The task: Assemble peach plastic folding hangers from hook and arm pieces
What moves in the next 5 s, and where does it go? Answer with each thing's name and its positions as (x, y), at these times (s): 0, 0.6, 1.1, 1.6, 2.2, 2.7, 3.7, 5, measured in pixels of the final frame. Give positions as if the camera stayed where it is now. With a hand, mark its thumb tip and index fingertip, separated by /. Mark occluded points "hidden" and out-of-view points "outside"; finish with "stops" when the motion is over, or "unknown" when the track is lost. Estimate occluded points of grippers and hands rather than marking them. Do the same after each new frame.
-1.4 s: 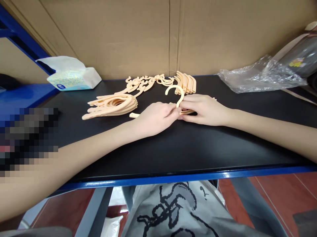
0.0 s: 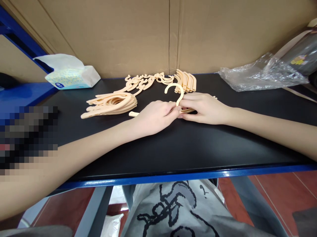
left hand: (178, 107)/(173, 119) (179, 107)/(173, 119) (178, 104)/(175, 118) (179, 108)/(176, 120) (177, 109)/(176, 120) (177, 114)/(173, 121) (187, 117)/(176, 121) (185, 117)/(171, 122)
right hand: (178, 116)/(180, 114) (179, 115)/(181, 114) (178, 113)/(178, 114) (180, 115)/(178, 114) (180, 115)/(182, 113) (180, 112)/(183, 113) (182, 111)/(186, 113) (180, 111)/(187, 115)

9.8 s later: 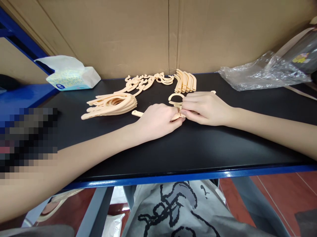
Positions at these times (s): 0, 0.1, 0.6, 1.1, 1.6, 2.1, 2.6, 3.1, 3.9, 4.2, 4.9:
peach plastic folding hanger: (180, 112) (180, 112) (180, 113) (180, 113) (180, 113) (181, 112) (180, 112) (184, 116) (190, 115) (190, 116) (191, 118)
left hand: (181, 117)/(173, 122) (182, 117)/(173, 121) (182, 117)/(174, 121) (182, 117)/(174, 122) (182, 117)/(175, 121) (185, 116)/(174, 121) (184, 116)/(173, 125) (186, 122)/(179, 123) (179, 115)/(175, 116) (182, 114)/(178, 110) (175, 107)/(177, 108)
right hand: (181, 112)/(186, 116) (181, 112)/(186, 116) (182, 112)/(187, 116) (182, 112)/(187, 116) (182, 111)/(187, 116) (181, 113)/(187, 116) (181, 112)/(185, 113) (179, 114)/(182, 114) (183, 104)/(188, 113) (183, 106)/(186, 113) (183, 108)/(186, 114)

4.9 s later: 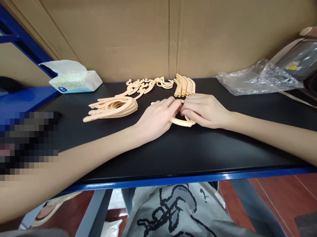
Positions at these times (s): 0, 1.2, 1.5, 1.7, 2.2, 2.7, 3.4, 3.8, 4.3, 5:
peach plastic folding hanger: (191, 122) (196, 118) (194, 116) (193, 116) (200, 108) (203, 103) (207, 105) (208, 104) (206, 102) (200, 110)
small peach plastic hook piece: hidden hidden hidden hidden hidden (184, 108) (189, 108) (190, 108) (188, 113) (190, 126)
left hand: (175, 111)/(177, 112) (188, 127)/(181, 111) (188, 124)/(179, 108) (185, 124)/(179, 110) (180, 119)/(183, 109) (185, 115)/(189, 99) (185, 124)/(189, 111) (184, 123)/(191, 111) (185, 124)/(180, 124) (189, 133)/(179, 133)
right hand: (183, 112)/(186, 118) (186, 97)/(188, 99) (183, 101)/(186, 98) (181, 109)/(179, 104) (193, 102)/(183, 96) (195, 94)/(192, 95) (193, 94)/(192, 94) (198, 91)/(196, 88) (194, 86)/(195, 84) (186, 104)/(179, 105)

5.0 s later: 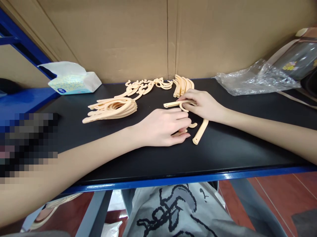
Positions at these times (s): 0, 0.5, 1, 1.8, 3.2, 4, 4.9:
peach plastic folding hanger: (199, 110) (199, 112) (199, 111) (202, 115) stops

